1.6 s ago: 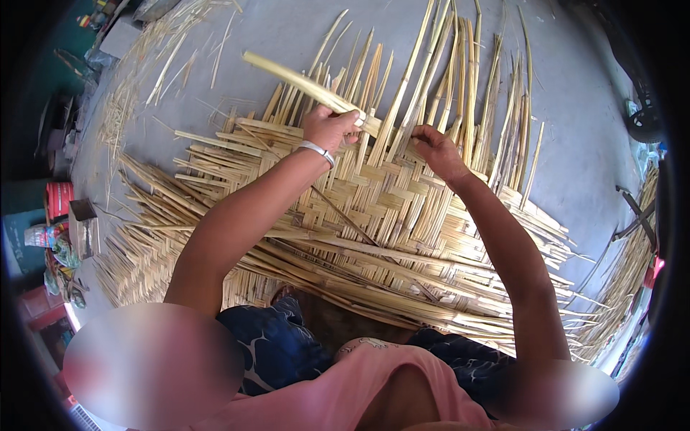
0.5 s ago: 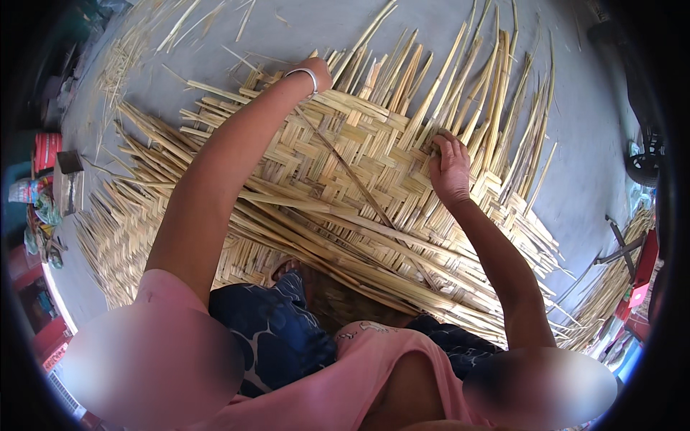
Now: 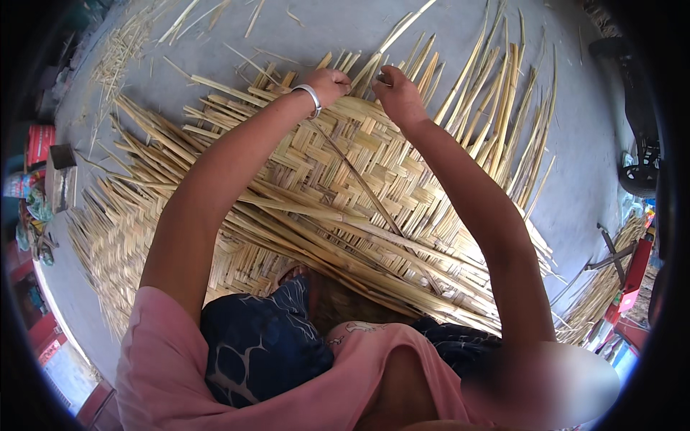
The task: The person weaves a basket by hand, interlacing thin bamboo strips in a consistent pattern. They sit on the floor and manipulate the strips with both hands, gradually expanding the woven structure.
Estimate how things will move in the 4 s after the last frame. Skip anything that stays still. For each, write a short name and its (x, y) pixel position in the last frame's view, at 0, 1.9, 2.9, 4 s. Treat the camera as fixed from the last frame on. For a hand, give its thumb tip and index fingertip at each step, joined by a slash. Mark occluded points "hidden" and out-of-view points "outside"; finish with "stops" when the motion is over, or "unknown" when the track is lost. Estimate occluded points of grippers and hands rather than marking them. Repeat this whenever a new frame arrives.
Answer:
wide flat bamboo strip: (350, 106) (372, 109) stops
narrow pale bamboo strip: (394, 38) (451, 127) (432, 117) (444, 87)
left hand: (351, 89)/(348, 86) (360, 140)/(363, 126) (358, 144)/(363, 127) (371, 178)/(388, 161)
right hand: (376, 81)/(384, 70) (410, 150)/(411, 157) (402, 150)/(405, 155) (401, 151)/(403, 146)

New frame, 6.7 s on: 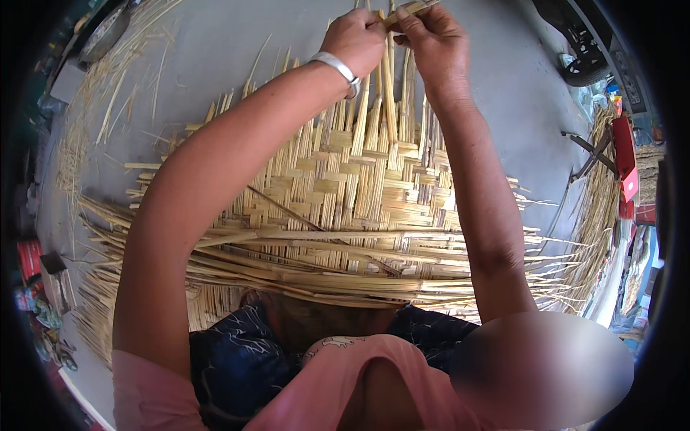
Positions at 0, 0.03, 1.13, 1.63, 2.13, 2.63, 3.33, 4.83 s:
wide flat bamboo strip: (230, 136) (230, 136) (230, 136) (230, 136) (230, 136) (230, 136) (230, 136) (298, 94)
narrow pale bamboo strip: (408, 12) (398, 9) (326, 108) (312, 113) (311, 115) (309, 112) hidden hidden
left hand: (385, 23)/(385, 28) (378, 20)/(377, 26) (287, 171)/(273, 166) (287, 172)/(273, 169) (295, 136)/(291, 130) (304, 125)/(297, 127) stops
right hand: (400, 13)/(397, 16) (394, 14)/(390, 17) (296, 157)/(300, 159) (295, 157)/(300, 158) (297, 160)/(299, 162) (310, 145)/(308, 144) (304, 108)/(301, 106) (304, 116)/(310, 125)

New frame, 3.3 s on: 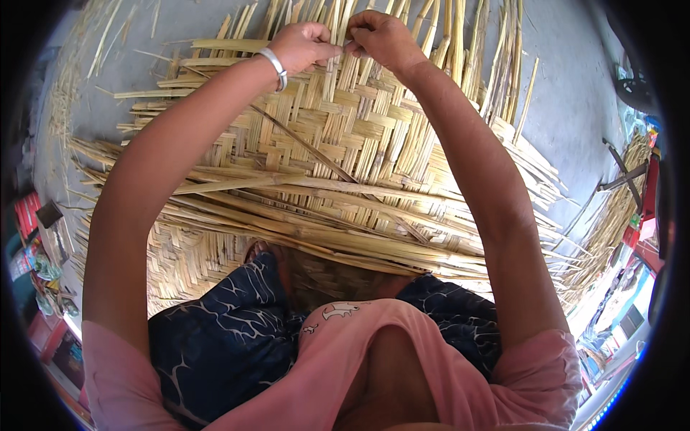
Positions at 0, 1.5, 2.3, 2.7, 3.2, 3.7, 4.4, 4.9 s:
wide flat bamboo strip: (248, 45) (384, 11) (335, 19) (331, 13) (332, 3) outside (273, 2) (251, 28)
left hand: (345, 50)/(334, 50) (349, 54)/(339, 55) (342, 50)/(347, 47) (332, 32)/(331, 26) (308, 30)/(302, 25) (325, 39)/(307, 30) (313, 36)/(313, 36) (289, 39)/(288, 30)
right hand: (356, 32)/(351, 29) (358, 41)/(362, 54) (337, 49)/(342, 49) (330, 42)/(333, 43) (336, 42)/(341, 47) (334, 42)/(338, 47) (325, 52)/(327, 47) (327, 53)/(330, 46)

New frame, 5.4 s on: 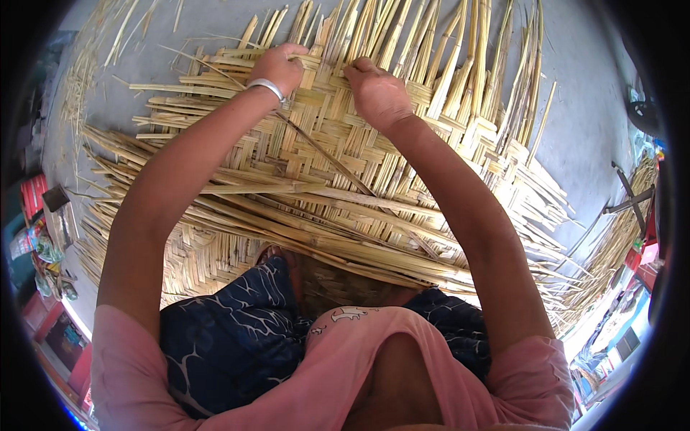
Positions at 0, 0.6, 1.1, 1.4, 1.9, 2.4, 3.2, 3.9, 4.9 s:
wide flat bamboo strip: (296, 58) (240, 49) (300, 56) stops
long thin bamboo strip: (326, 154) (326, 154) (326, 154) (326, 154) (347, 171) (329, 158) (277, 94) (263, 88) (588, 130)
left hand: (300, 61)/(302, 52) (317, 49)/(294, 46) (315, 55)/(301, 51) (306, 61)/(302, 49) (296, 139)/(298, 125) (315, 126)/(283, 121) (284, 90)/(293, 76) (235, 57)/(235, 49) outside/(247, 7)
right hand: (361, 87)/(352, 75) (356, 94)/(351, 71) (356, 94)/(352, 73) (355, 94)/(349, 73) (362, 135)/(354, 120) (345, 157)/(348, 155) (310, 88)/(301, 108) (353, 122)/(362, 134) (587, 131)/(582, 125)

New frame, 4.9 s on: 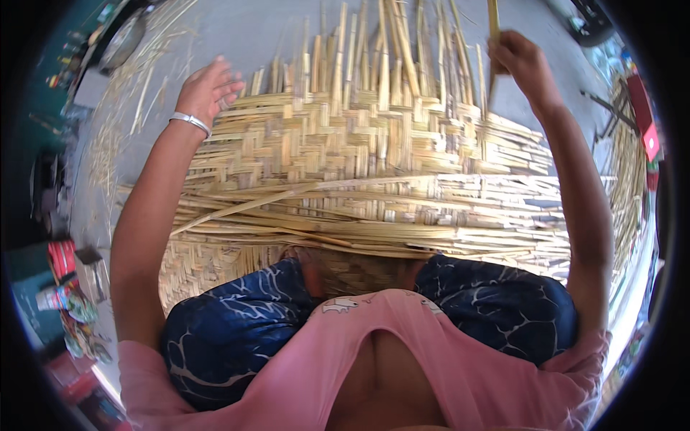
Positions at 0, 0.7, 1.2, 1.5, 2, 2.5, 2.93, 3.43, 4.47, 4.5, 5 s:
long thin bamboo strip: (494, 48) (463, 79) (475, 94) (486, 113) (480, 109) (480, 111) (478, 108) (499, 90) (468, 87) (471, 89) (483, 102)
broad golden bamboo strip: (405, 52) (405, 52) (405, 52) (406, 42) (382, 22) (381, 13) (320, 88) (357, 81) (442, 73) (442, 74) (447, 79)
left hand: (224, 59)/(229, 68) (406, 75)/(395, 72) (394, 50)/(395, 29) (411, 88)/(418, 68) (404, 99)/(398, 89) (400, 95)/(396, 99) (396, 85)/(391, 89) (499, 71)/(507, 68) (400, 135)/(402, 122) (400, 135)/(403, 122) (406, 135)/(410, 124)
right hand: (491, 48)/(488, 49) (464, 82)/(463, 79) (476, 97)/(472, 105) (484, 113)/(479, 120) (476, 114)/(473, 118) (475, 114)/(473, 118) (474, 110)/(472, 114) (470, 86)/(465, 79) (420, 87)/(419, 88) (419, 88)/(419, 90) (421, 99)/(418, 99)

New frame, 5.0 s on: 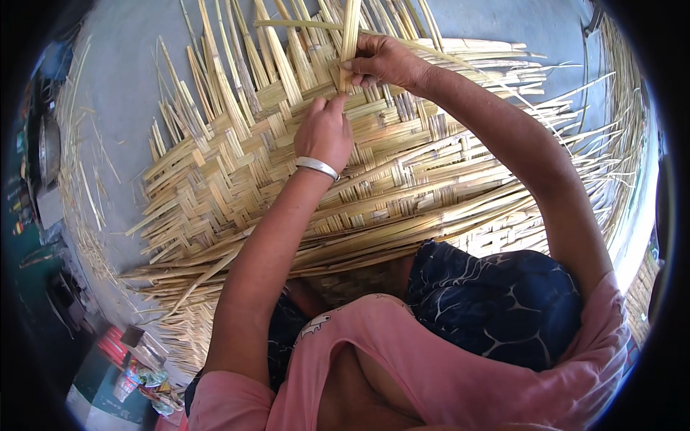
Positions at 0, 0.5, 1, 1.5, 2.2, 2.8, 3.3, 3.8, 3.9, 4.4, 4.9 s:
long thin bamboo strip: (415, 46) (415, 46) (415, 46) (435, 45) (468, 26) (400, 26) (399, 27) (397, 28) (398, 27) (405, 16) outside
broad golden bamboo strip: (349, 41) (332, 39) (326, 42) (332, 40) (335, 22) stops
left hand: (343, 117)/(344, 100) (343, 99)/(336, 91) (327, 39)/(323, 41) (338, 56)/(327, 54) (300, 30)/(280, 25) (297, 16)/(289, 15) outside outside outside outside outside
right hand: (344, 65)/(341, 64) (339, 75)/(337, 74) (345, 71)/(346, 70) (424, 48)/(425, 38) outside/(438, 14) outside outside outside outside outside (360, 6)/(349, 6)

